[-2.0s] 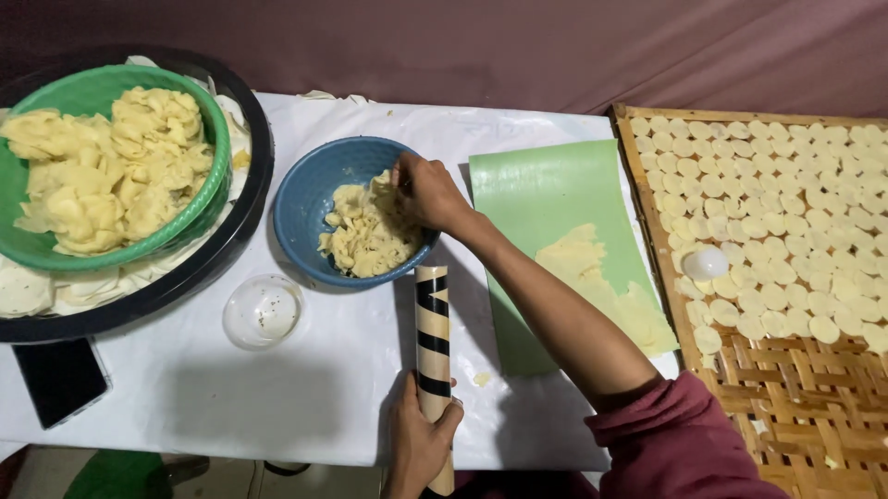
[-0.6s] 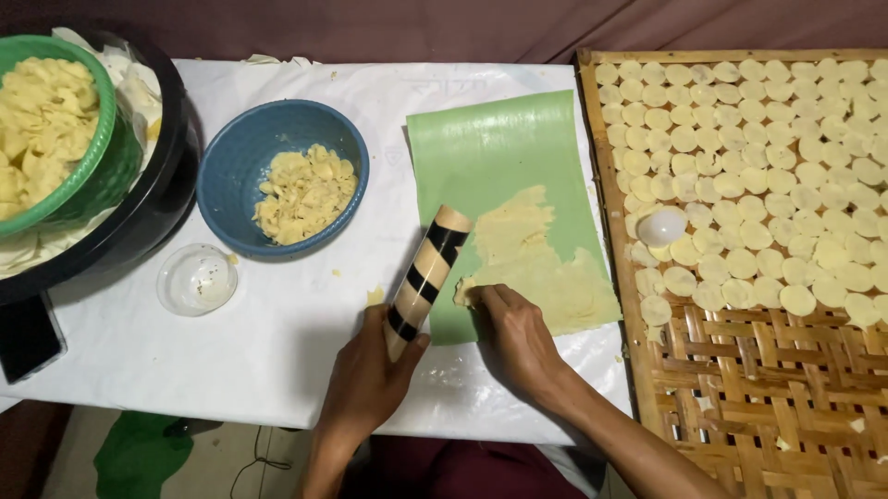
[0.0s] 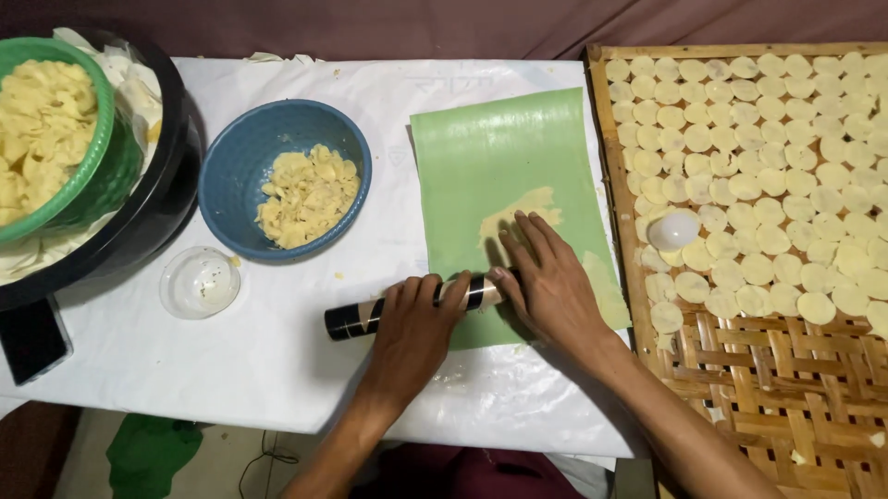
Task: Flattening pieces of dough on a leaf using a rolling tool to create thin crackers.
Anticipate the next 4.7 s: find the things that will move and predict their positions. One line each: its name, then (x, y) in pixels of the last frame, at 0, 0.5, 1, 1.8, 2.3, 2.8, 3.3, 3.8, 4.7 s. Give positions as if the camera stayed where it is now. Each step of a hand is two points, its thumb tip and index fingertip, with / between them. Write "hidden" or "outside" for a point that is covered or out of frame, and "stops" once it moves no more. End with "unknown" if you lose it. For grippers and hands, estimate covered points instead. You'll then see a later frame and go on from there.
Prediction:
wooden rolling pin with black stripes: (451, 298) (441, 306) (433, 262) (435, 279) (431, 243) (446, 296) (451, 320) (458, 358) (459, 376)
left hand: (461, 315)/(470, 276) (454, 299)/(442, 264) (445, 211)/(416, 168) (455, 243)/(435, 205) (445, 260)/(427, 215) (455, 278)/(435, 244) (449, 310)/(428, 267) (467, 399)/(448, 350) (467, 398)/(437, 355)
right hand: (494, 267)/(500, 236) (484, 275)/(483, 230) (480, 182)/(496, 137) (460, 220)/(482, 195) (480, 165)/(486, 161) (462, 237)/(492, 202) (490, 309)/(503, 264) (507, 386)/(521, 341) (492, 333)/(513, 323)

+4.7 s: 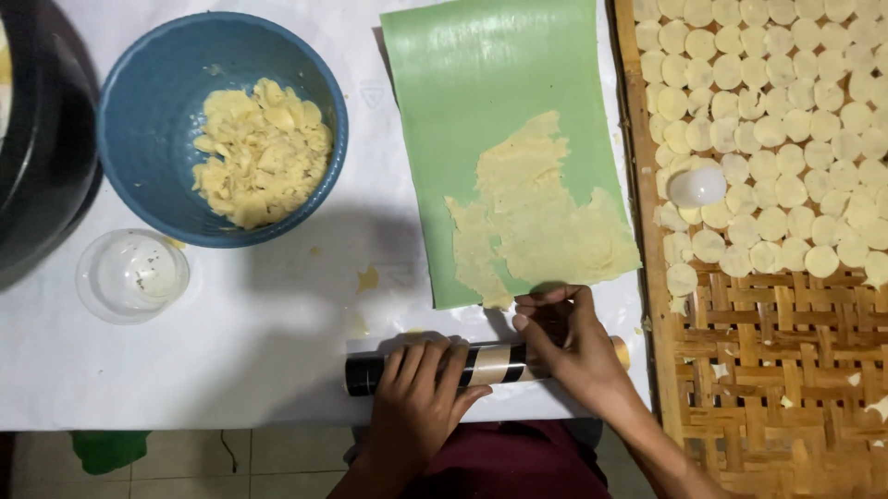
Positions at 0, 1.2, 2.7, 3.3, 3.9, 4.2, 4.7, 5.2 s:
wooden rolling pin with black stripes: (486, 365) (475, 373) (463, 247) (460, 231) (456, 228) (460, 251) (461, 250) (465, 263)
left hand: (495, 387)/(461, 344) (501, 392)/(467, 332) (487, 232)/(462, 183) (477, 195)/(453, 143) (472, 167)/(435, 113) (485, 224)/(448, 167) (476, 222)/(445, 171) (498, 248)/(462, 197)
right hand: (523, 320)/(545, 305) (504, 320)/(486, 312) (495, 193)/(514, 143) (494, 165)/(511, 113) (495, 136)/(508, 91) (492, 203)/(503, 149) (500, 198)/(514, 150) (505, 232)/(524, 177)

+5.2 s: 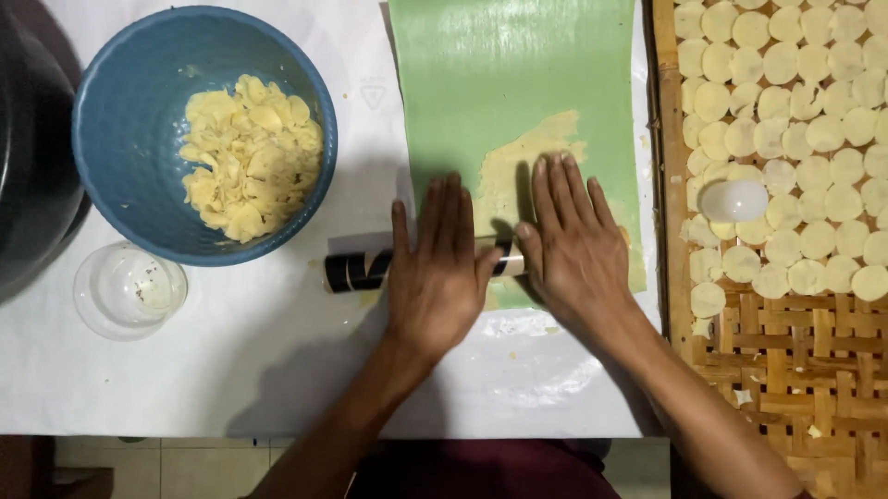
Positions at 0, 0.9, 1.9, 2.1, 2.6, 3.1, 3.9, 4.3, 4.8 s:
wooden rolling pin with black stripes: (472, 261) (475, 285) (489, 261) (499, 254) (486, 236) (470, 227) (475, 254) (465, 269) (460, 264)
small pinch of yellow dough: hidden hidden hidden hidden (342, 69) (493, 276) (493, 284) (481, 279) (481, 279)
left hand: (506, 247)/(468, 191) (507, 300)/(472, 242) (492, 250)/(493, 230) (492, 298)/(495, 245) (500, 247)/(476, 238) (497, 193)/(460, 137) (498, 248)/(467, 189) (439, 290)/(477, 232) (471, 231)/(440, 176)
right hand: (515, 227)/(537, 167) (513, 290)/(541, 228) (277, 80)/(289, 81) (278, 75)/(283, 75) (348, 66)/(328, 33) (499, 279)/(492, 258) (514, 314)/(492, 268) (525, 208)/(521, 178) (498, 232)/(514, 167)

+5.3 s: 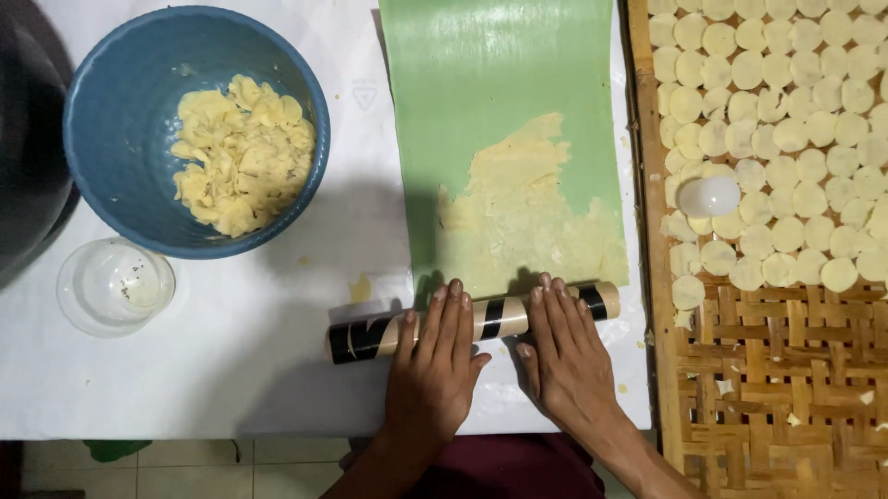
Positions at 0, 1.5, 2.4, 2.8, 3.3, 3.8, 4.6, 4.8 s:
wooden rolling pin with black stripes: (473, 322) (455, 383) (451, 370) (450, 302) (452, 296) (461, 350) (431, 295) (428, 291)
left hand: (490, 350)/(470, 298) (436, 404)/(442, 391) (458, 370)/(467, 346) (468, 318)/(459, 272) (474, 297)/(445, 242) (475, 384)/(470, 342) (402, 380)/(366, 326) (398, 375)/(367, 324)
right hand: (523, 342)/(532, 292) (504, 313)/(530, 342) (499, 303)/(483, 287) (517, 260)/(520, 241) (508, 259)/(519, 197) (523, 356)/(534, 303) (505, 326)/(518, 350) (490, 328)/(518, 356)

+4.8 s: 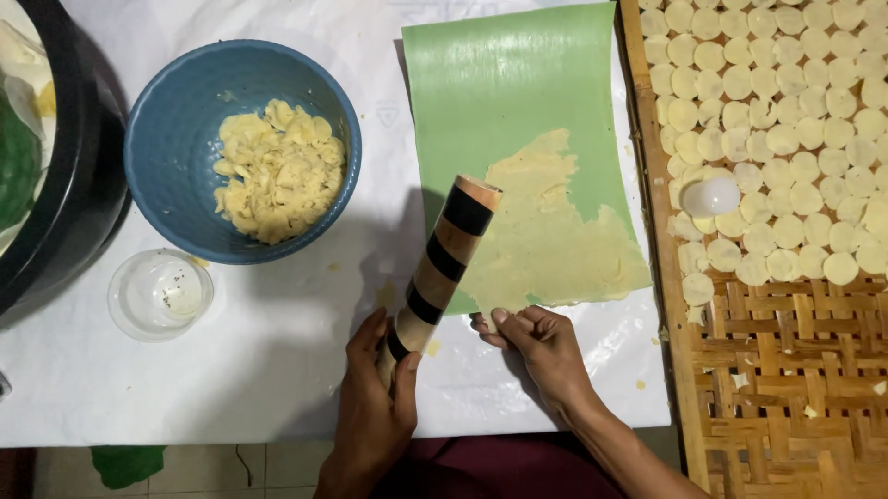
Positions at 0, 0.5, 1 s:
left hand: (409, 359)/(378, 313) (414, 352)/(383, 309) (423, 347)/(396, 303)
right hand: (496, 314)/(523, 340) (524, 344)/(526, 323) (523, 296)/(514, 295)

